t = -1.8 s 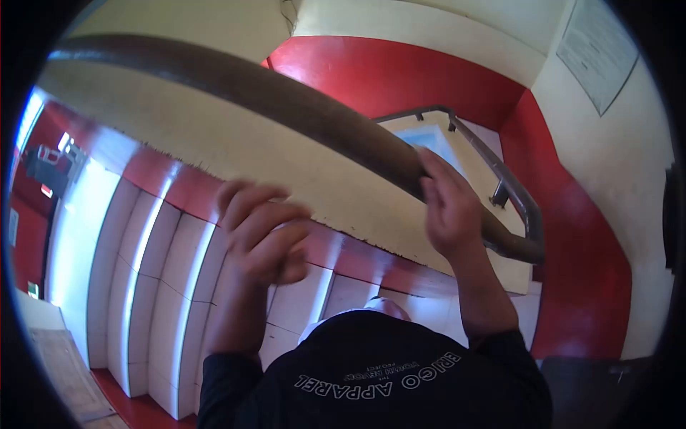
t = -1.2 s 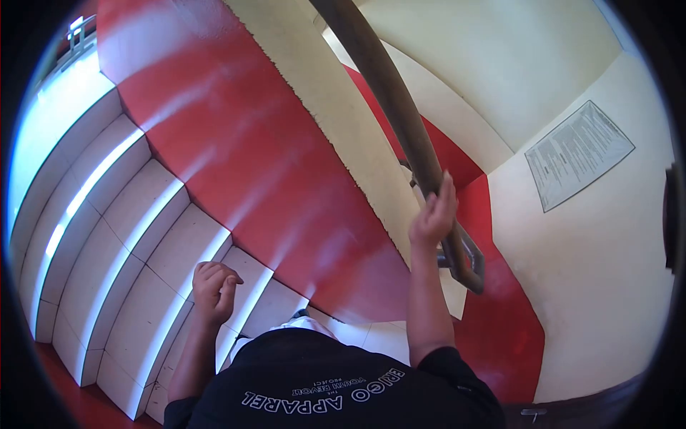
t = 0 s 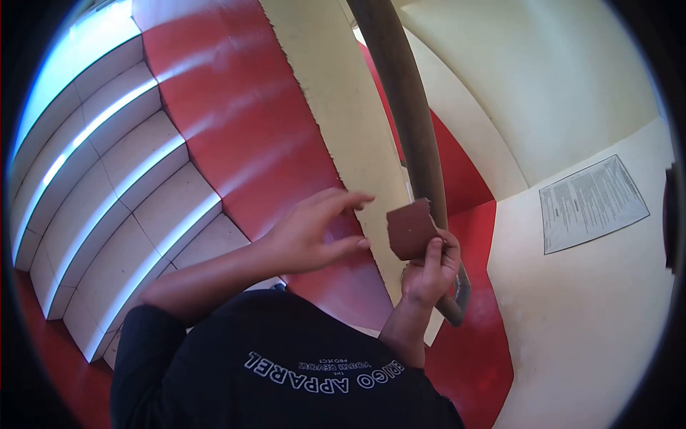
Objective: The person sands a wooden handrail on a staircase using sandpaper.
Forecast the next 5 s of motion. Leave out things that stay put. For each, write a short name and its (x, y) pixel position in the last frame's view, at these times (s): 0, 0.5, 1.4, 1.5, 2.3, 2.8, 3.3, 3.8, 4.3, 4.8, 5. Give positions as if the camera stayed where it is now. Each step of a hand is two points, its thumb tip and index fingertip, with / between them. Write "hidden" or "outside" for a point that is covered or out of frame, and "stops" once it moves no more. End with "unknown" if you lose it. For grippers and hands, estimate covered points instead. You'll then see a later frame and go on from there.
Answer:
piece of reddish-brown sandpaper with pale backing: (412, 228) (409, 181) (441, 198) (437, 137) (440, 108) (431, 80) (453, 110) (465, 129) (449, 127) (446, 168) (446, 119)
left hand: (366, 239)/(370, 203) (396, 205)/(413, 196) (421, 204)/(438, 202) (423, 157)/(444, 155) (418, 131)/(428, 116) (419, 91)/(427, 75) (434, 123)/(450, 108) (450, 137)/(465, 128) (428, 138)/(443, 130) (427, 183)/(439, 173) (427, 130)/(438, 124)
right hand: (438, 239)/(437, 230) (460, 252)/(462, 245) (473, 328)/(473, 333) (458, 335)/(456, 337) (437, 347)/(419, 345) (439, 345)/(427, 341) stops

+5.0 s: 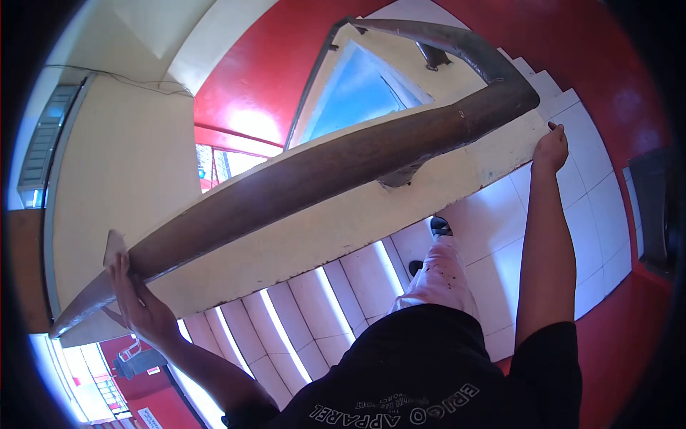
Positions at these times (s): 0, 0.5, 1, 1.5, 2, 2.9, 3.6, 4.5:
piece of reddish-brown sandpaper with pale backing: (115, 253) (140, 224) (228, 209) (127, 229) (198, 190) (185, 199) (173, 203) (209, 184)
left hand: (131, 279)/(123, 254) (156, 257)/(154, 227) (228, 239)/(235, 207) (128, 248)/(131, 226) (190, 206)/(197, 194) (174, 218)/(184, 207) (175, 225)/(174, 213) (211, 204)/(212, 190)
right hand: (561, 125)/(547, 123) (489, 102)/(486, 91) (462, 92)/(457, 89) (464, 92)/(458, 87) (467, 96)/(458, 88) stops

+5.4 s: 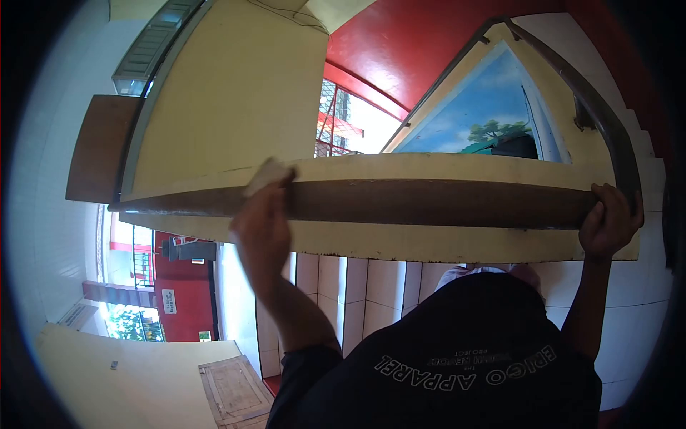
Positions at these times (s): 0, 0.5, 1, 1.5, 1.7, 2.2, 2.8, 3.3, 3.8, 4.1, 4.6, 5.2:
piece of reddish-brown sandpaper with pale backing: (269, 178) (354, 200) (249, 211) (347, 224) (304, 204) (346, 194) (445, 204) (339, 173) (195, 289) (224, 282) (224, 226) (316, 183)
left hand: (285, 192)/(290, 183) (360, 228)/(368, 210) (271, 230)/(270, 217) (350, 240)/(352, 224) (324, 224)/(321, 209) (360, 221)/(359, 209) (441, 236)/(446, 224) (363, 184)/(363, 183) (203, 303)/(202, 295) (226, 298)/(222, 297) (231, 243)/(223, 230) (328, 214)/(337, 197)
right hand: (603, 200)/(599, 186) (602, 198)/(599, 186) (604, 197)/(599, 187) (603, 195)/(600, 186) (603, 195)/(600, 187) (603, 195)/(600, 189) (503, 211)/(531, 180) (519, 201)/(542, 180) (526, 203)/(544, 182) (537, 209)/(551, 179) (634, 232)/(637, 217) (635, 253)/(638, 241)

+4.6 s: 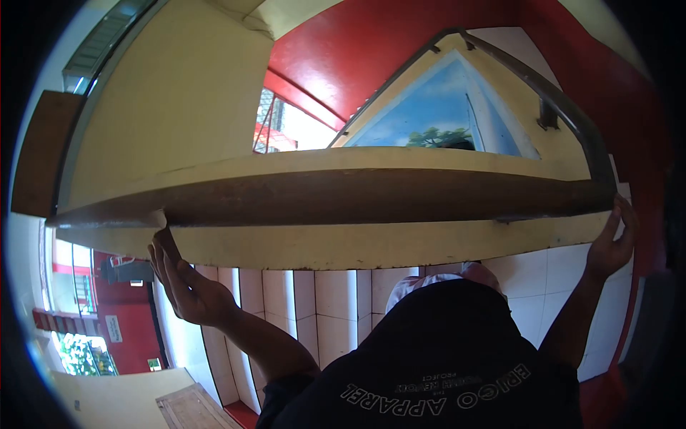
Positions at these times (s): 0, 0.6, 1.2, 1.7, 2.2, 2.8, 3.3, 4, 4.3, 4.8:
piece of reddish-brown sandpaper with pale backing: (165, 238) (298, 172) (278, 200) (292, 197) (213, 219) (367, 253) (226, 247) (384, 163) (280, 175) (206, 239)
left hand: (176, 261)/(164, 244) (314, 214)/(325, 191) (295, 226)/(301, 203) (307, 228)/(303, 208) (235, 237)/(226, 214) (315, 255)/(348, 234) (245, 257)/(233, 248) (414, 189)/(412, 184) (313, 197)/(321, 174) (229, 269)/(209, 247)
right hand: (617, 211)/(619, 198) (615, 230)/(618, 220) (583, 171)/(585, 172) (584, 171)/(585, 172) (588, 175)/(586, 177) stops

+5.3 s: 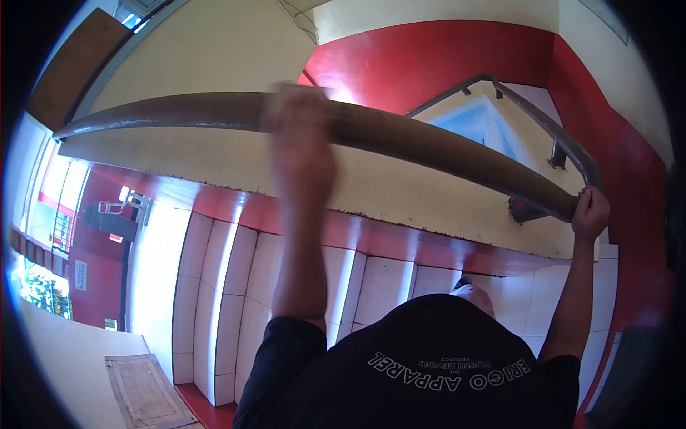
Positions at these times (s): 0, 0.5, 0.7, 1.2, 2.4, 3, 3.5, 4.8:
piece of reddish-brown sandpaper with pale backing: (299, 105) (452, 208) (348, 155) (322, 152) (469, 124) (463, 114) (460, 119) (452, 116)
left hand: (336, 132)/(351, 103) (442, 221)/(459, 208) (342, 183)/(350, 170) (294, 183)/(298, 137) (470, 143)/(480, 131) (462, 120)/(463, 118) (453, 123)/(450, 127) (446, 121)/(438, 128)

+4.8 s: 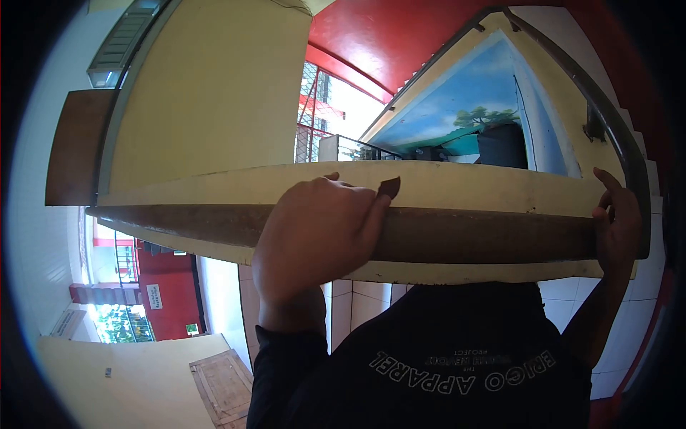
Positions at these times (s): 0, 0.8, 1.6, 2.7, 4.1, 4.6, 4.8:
piece of reddish-brown sandpaper with pale backing: (384, 190) (379, 200) (408, 213) (168, 262) (221, 294) (359, 316) (413, 317)
left hand: (367, 210)/(363, 216) (384, 226)/(390, 204) (417, 251)/(419, 222) (172, 289)/(167, 271) (217, 296)/(213, 303) (313, 306)/(299, 308) (399, 344)/(396, 328)
right hand: (592, 210)/(601, 171) (597, 213)/(604, 174) (603, 215)/(607, 176) (622, 210)/(621, 195) (519, 348)/(528, 344) (500, 321)/(504, 313) (487, 318)/(491, 308)

